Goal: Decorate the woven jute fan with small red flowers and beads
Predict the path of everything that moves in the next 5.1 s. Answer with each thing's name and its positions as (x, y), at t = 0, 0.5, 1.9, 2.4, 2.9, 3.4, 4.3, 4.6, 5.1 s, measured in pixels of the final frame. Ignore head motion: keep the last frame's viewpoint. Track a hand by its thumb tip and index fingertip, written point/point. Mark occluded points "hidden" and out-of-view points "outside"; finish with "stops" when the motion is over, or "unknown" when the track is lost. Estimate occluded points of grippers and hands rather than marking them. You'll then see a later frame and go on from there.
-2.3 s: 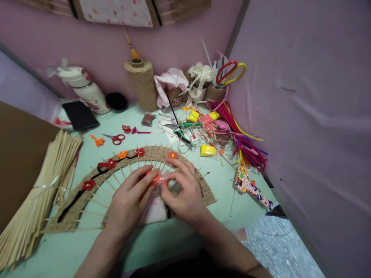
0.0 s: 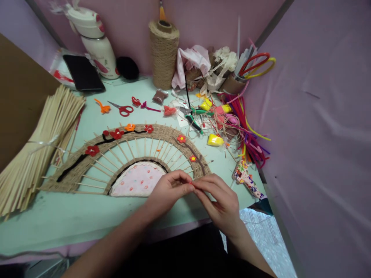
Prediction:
small red clay piece: (191, 184) (195, 193) (190, 187) (190, 182) (179, 182) (180, 189) (196, 169) (202, 170) (172, 186)
left hand: (198, 187)/(192, 184) (201, 198)/(195, 192) (195, 191)/(192, 187) (190, 182)/(188, 182) (181, 184)/(180, 185) (176, 192)/(175, 194) (146, 184)/(157, 179) (149, 178)/(155, 170) (155, 155)/(175, 153)
right hand: (197, 190)/(191, 185) (202, 201)/(195, 195) (229, 156)/(222, 152) (195, 188)/(192, 179) (183, 186)/(178, 186) (182, 186)/(180, 191) (196, 170)/(194, 167) (201, 170)/(200, 168) (177, 186)/(168, 181)

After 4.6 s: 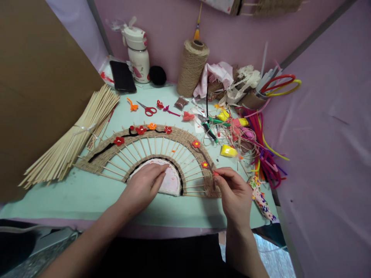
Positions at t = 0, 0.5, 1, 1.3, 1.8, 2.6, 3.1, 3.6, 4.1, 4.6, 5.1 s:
small red clay piece: (216, 175) (188, 183) (181, 181) (177, 179) (171, 177) (186, 173) (179, 172) (173, 171) (167, 171) (180, 164) (194, 156)
left hand: (164, 174)/(170, 168) (175, 153)/(193, 154) (158, 148)/(185, 149) (156, 144)/(185, 146) (151, 145)/(181, 143) (167, 147)/(194, 145) (169, 148)/(187, 144) (157, 145)/(184, 144) (157, 144)/(182, 141) (155, 142)/(183, 141) (183, 144)/(189, 144)
right hand: (215, 175)/(214, 173) (192, 185)/(185, 178) (161, 212)/(170, 174) (160, 219)/(170, 174) (160, 221)/(169, 174) (180, 210)/(189, 163) (171, 197)/(179, 163) (157, 200)/(168, 158) (163, 212)/(170, 165) (160, 202)/(167, 165) (198, 159)/(193, 155)

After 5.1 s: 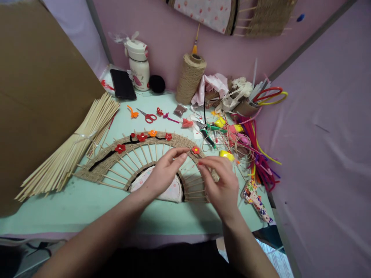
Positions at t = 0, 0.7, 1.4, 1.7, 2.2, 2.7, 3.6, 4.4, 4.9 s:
small red clay piece: (198, 163) hidden hidden hidden hidden hidden hidden (187, 149) (187, 149)
small red clay piece: hidden (166, 182) (166, 182) (166, 182) (166, 182) (166, 182) (166, 182) (166, 182) (183, 189)
left hand: (187, 151)/(192, 151) (182, 154)/(191, 150) (178, 157)/(189, 152) (179, 157)/(189, 152) (180, 157)/(188, 153) (182, 157)/(186, 155) (181, 156)/(184, 149) (170, 165)/(172, 164) (168, 180)/(169, 183)
right hand: (202, 166)/(197, 162) (200, 145)/(197, 144) (188, 145)/(186, 148) (188, 145)/(185, 149) (189, 149)/(185, 149) (188, 151)/(184, 150) (192, 153)/(185, 149) (224, 178)/(217, 170) (212, 189)/(206, 183)

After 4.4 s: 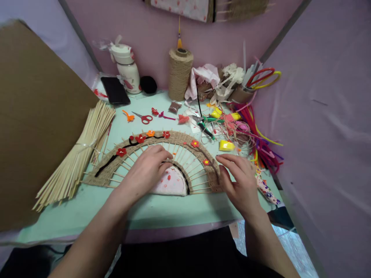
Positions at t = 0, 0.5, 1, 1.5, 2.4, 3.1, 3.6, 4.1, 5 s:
small red clay piece: (169, 178) (186, 182) (205, 188) (194, 187) hidden hidden hidden (189, 180) (204, 165)
left hand: (170, 161)/(171, 160) (170, 176)/(171, 179) (209, 185)/(209, 191) (177, 157)/(198, 154) (172, 151)/(199, 149) (171, 152)/(195, 150) (173, 155)/(199, 154) (178, 157)/(203, 156) (200, 164)/(202, 165)
right hand: (223, 167)/(215, 159) (213, 179)/(206, 174) (215, 189)/(211, 184) (205, 198)/(199, 186) (185, 228)/(184, 181) (182, 221)/(184, 177) (183, 224)/(183, 179) (189, 210)/(193, 170) (213, 168)/(210, 165)

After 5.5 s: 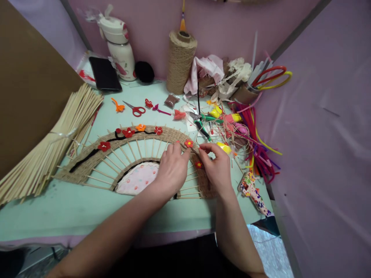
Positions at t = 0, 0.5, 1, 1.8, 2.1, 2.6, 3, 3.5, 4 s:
small red clay piece: (194, 161) (194, 154) (193, 149) hidden hidden (189, 151) hidden hidden hidden
right hand: (201, 150)/(199, 148) (198, 148)/(196, 148) (197, 149)/(194, 149) (192, 149)/(190, 150) (190, 150)/(189, 150) (192, 152)/(190, 148) (190, 154)/(187, 151) (190, 155)/(188, 151) (193, 153)/(190, 148)

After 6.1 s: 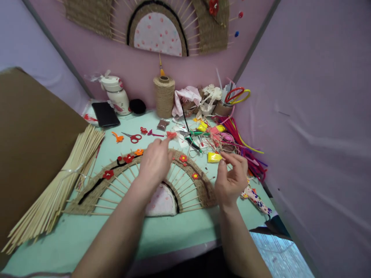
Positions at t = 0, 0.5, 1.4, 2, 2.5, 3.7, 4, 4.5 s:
small plastic bag of red clay: (171, 135) (173, 135) (184, 162) (181, 181) (173, 206) (149, 199) stops
small red clay piece: hidden hidden hidden hidden hidden (179, 205) (181, 202) (197, 184)
left hand: (171, 150)/(169, 139) (171, 137)/(169, 135) (178, 167)/(179, 162) (176, 185)/(178, 184) (168, 211)/(174, 203) (174, 212)/(177, 205) (188, 206)/(182, 208) (197, 184)/(201, 186)
right hand: (224, 161)/(222, 154) (229, 161)/(227, 155) (196, 170)/(192, 165) (189, 181)/(184, 177) (179, 202)/(176, 204) (183, 204)/(177, 200) (193, 212)/(181, 198) (213, 197)/(207, 189)

